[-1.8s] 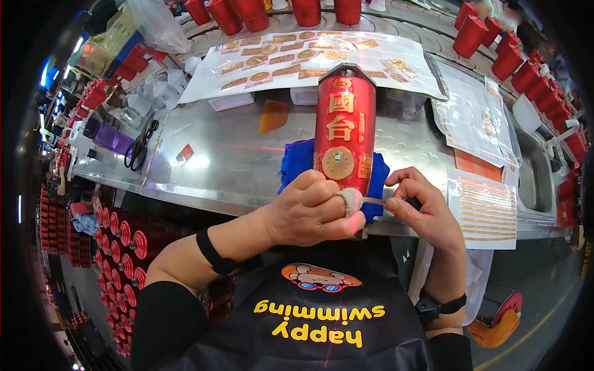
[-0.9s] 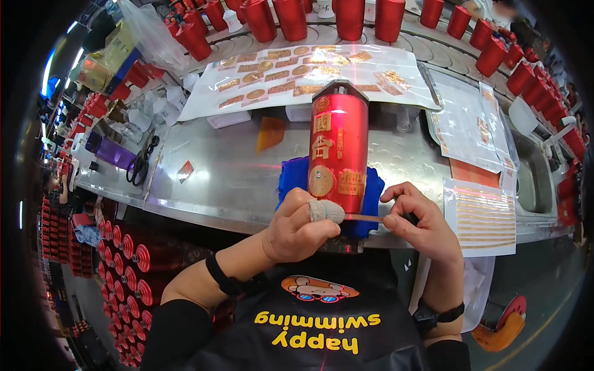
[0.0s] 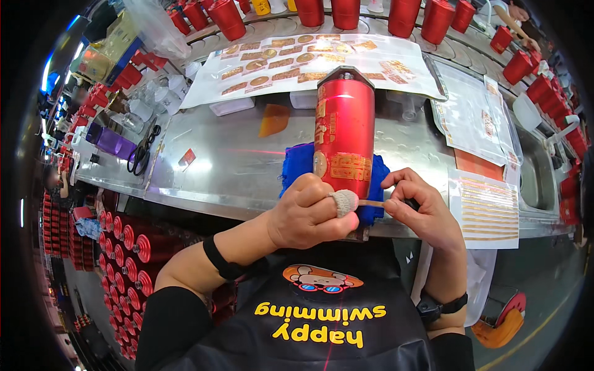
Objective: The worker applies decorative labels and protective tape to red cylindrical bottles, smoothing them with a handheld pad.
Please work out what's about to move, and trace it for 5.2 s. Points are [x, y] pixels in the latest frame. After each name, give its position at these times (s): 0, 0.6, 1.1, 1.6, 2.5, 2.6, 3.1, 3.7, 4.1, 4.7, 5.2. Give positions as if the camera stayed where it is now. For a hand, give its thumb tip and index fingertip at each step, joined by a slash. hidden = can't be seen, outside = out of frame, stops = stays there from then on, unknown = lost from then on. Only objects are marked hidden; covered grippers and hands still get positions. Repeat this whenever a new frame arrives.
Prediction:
thin gold tape strip: [368, 202] [357, 203] [362, 203] [364, 203] [357, 202] [358, 202] [360, 203] [346, 202] [338, 201] [324, 199] [322, 199]
dark green scraper pad: [411, 204] [401, 201] [401, 202] [399, 203] [395, 203] [394, 202] [395, 203] [394, 202] [411, 198] [376, 225] [380, 224]
left hand: [342, 223]/[350, 221] [339, 222]/[343, 217] [342, 221]/[351, 217] [345, 221]/[354, 221] [338, 224]/[344, 223] [338, 224]/[345, 225] [343, 223]/[349, 222] [345, 224]/[356, 225] [335, 200]/[331, 172] [342, 196]/[323, 150] [343, 197]/[322, 153]
right hand: [386, 207]/[397, 211] [378, 208]/[388, 210] [375, 207]/[384, 209] [374, 206]/[383, 210] [365, 205]/[375, 205] [365, 205]/[375, 205] [366, 206]/[377, 207] [366, 205]/[375, 205] [405, 190]/[399, 165] [376, 210]/[371, 196] [378, 209]/[375, 197]

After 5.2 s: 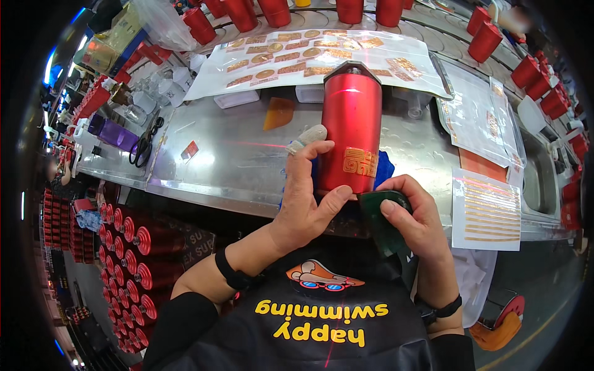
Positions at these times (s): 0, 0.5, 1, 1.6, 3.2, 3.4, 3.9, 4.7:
thin gold tape strip: [327, 193] [329, 193] [328, 193] [329, 193] hidden [346, 195] stops
dark green scraper pad: [384, 221] [384, 221] [385, 221] [383, 222] [355, 202] [352, 206] [366, 207] [367, 209]
left hand: [348, 192]/[327, 147] [350, 192]/[332, 144] [350, 191]/[329, 143] [352, 191]/[329, 143] [343, 192]/[356, 149] [343, 197]/[339, 148] [347, 197]/[340, 141] [354, 197]/[343, 139]
right hand: [383, 205]/[380, 193] [384, 205]/[380, 194] [386, 206]/[382, 194] [383, 205]/[378, 194] [369, 218]/[364, 212] [368, 220]/[363, 217] [379, 219]/[370, 210] [382, 220]/[373, 211]

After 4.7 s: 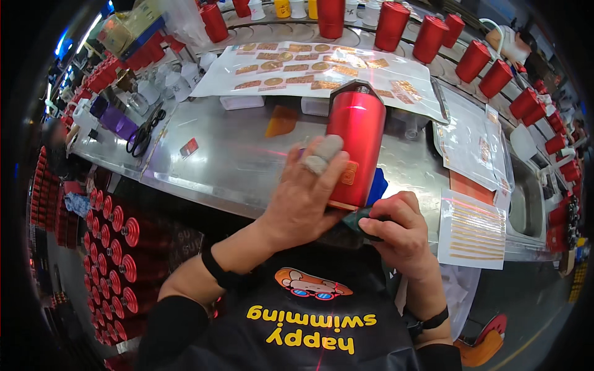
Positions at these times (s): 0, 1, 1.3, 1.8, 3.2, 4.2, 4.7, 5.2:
red cylindrical bottle: [354, 147] [335, 154] [321, 159] [321, 159] [357, 130] [357, 130] [357, 130] [340, 139]
thin gold tape strip: [343, 206] [332, 213] [326, 219] [323, 219] hidden hidden [335, 206] [326, 207]
dark green scraper pad: [358, 222] hidden hidden hidden hidden [428, 162] hidden hidden
gold character decal: hidden [502, 183] [502, 183] [504, 188] [426, 155] [392, 157] [449, 110] [379, 71]
left hand: [346, 209]/[341, 153] [325, 209]/[304, 153] [310, 217]/[287, 159] [311, 217]/[284, 159] [405, 159]/[398, 148] [374, 165]/[374, 151] [323, 149]/[312, 112] [323, 166]/[315, 134]
right hand: [371, 233]/[364, 224] [512, 193]/[509, 187] [499, 188]/[502, 203] [504, 194]/[503, 201] [435, 157]/[434, 153] [396, 163]/[404, 157] [453, 115]/[456, 117] [386, 69]/[389, 70]

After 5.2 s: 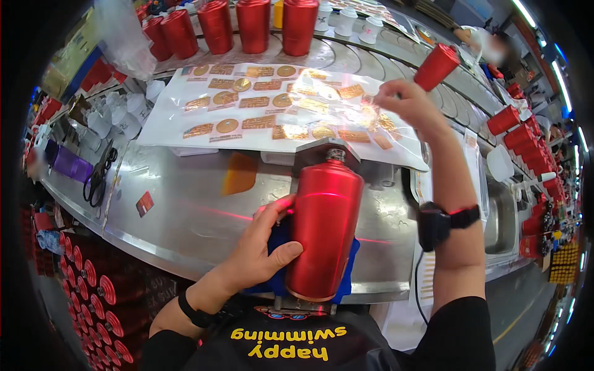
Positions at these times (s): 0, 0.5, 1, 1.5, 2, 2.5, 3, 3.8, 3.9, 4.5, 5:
gold character decal: [370, 111] [400, 126] [440, 170] [340, 218] [339, 212] [337, 208] [333, 208] [335, 207] stops
left hand: [303, 249]/[291, 196] [308, 238]/[303, 190] [317, 300]/[299, 218] [313, 261]/[288, 189] [336, 206]/[307, 157] [343, 213]/[306, 152] [339, 213]/[301, 156] [343, 224]/[302, 153] [348, 218]/[308, 145] [345, 206]/[309, 144] [349, 220]/[315, 145]
right hand: [376, 103]/[379, 103] [414, 122]/[423, 124] [445, 166]/[450, 167] [358, 210]/[366, 206] [365, 195]/[369, 192] [351, 209]/[364, 202] [349, 200]/[361, 198] [353, 203]/[362, 198] [357, 202]/[364, 199] [355, 201]/[363, 199] [351, 202]/[364, 197]

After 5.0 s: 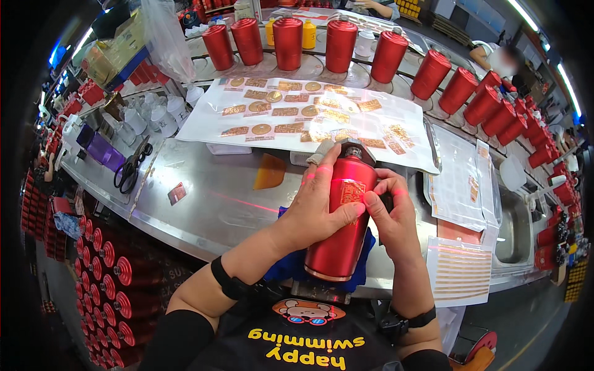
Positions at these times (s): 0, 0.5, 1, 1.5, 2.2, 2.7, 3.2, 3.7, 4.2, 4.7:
dark green scraper pad: [387, 201] [395, 200] [364, 262] [364, 260] [360, 260] [361, 260] [357, 262] [358, 263] [384, 218] [381, 201]
left hand: [363, 210]/[333, 148] [353, 201]/[328, 147] [355, 205]/[331, 151] [354, 206]/[330, 151] [355, 204]/[330, 148] [356, 203]/[331, 145] [358, 201]/[328, 148] [358, 209]/[326, 153] [349, 185]/[333, 152] [338, 227]/[337, 177]
right hand: [364, 196]/[376, 193] [377, 194]/[384, 182] [369, 241]/[368, 235] [372, 241]/[371, 237] [370, 241]/[370, 238] [370, 241]/[370, 237] [367, 245]/[368, 239] [366, 246]/[367, 240] [381, 204]/[384, 189] [373, 191]/[378, 176]

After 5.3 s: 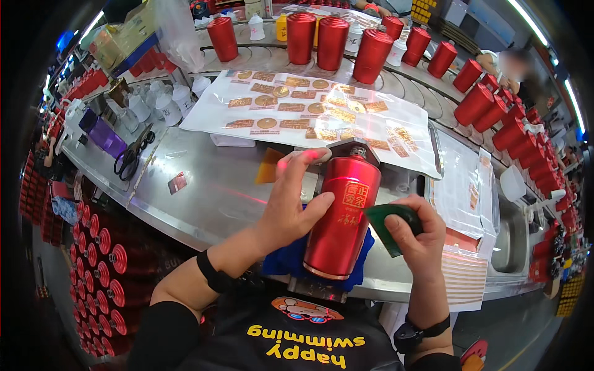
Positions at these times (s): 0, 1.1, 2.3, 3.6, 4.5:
red cylindrical bottle: [342, 216] [345, 216] [342, 215] [341, 228] [126, 336]
dark green scraper pad: [390, 226] [400, 201] [339, 254] hidden hidden
gold character decal: [354, 201] [355, 207] [350, 202] hidden [131, 333]
left hand: [328, 198]/[321, 154] [352, 228]/[365, 189] [327, 271]/[318, 216] [368, 163]/[370, 178] [94, 324]/[93, 313]
right hand: [387, 219]/[392, 209] [400, 189]/[405, 186] [349, 264]/[350, 257] [423, 51]/[431, 56] [214, 58]/[226, 57]

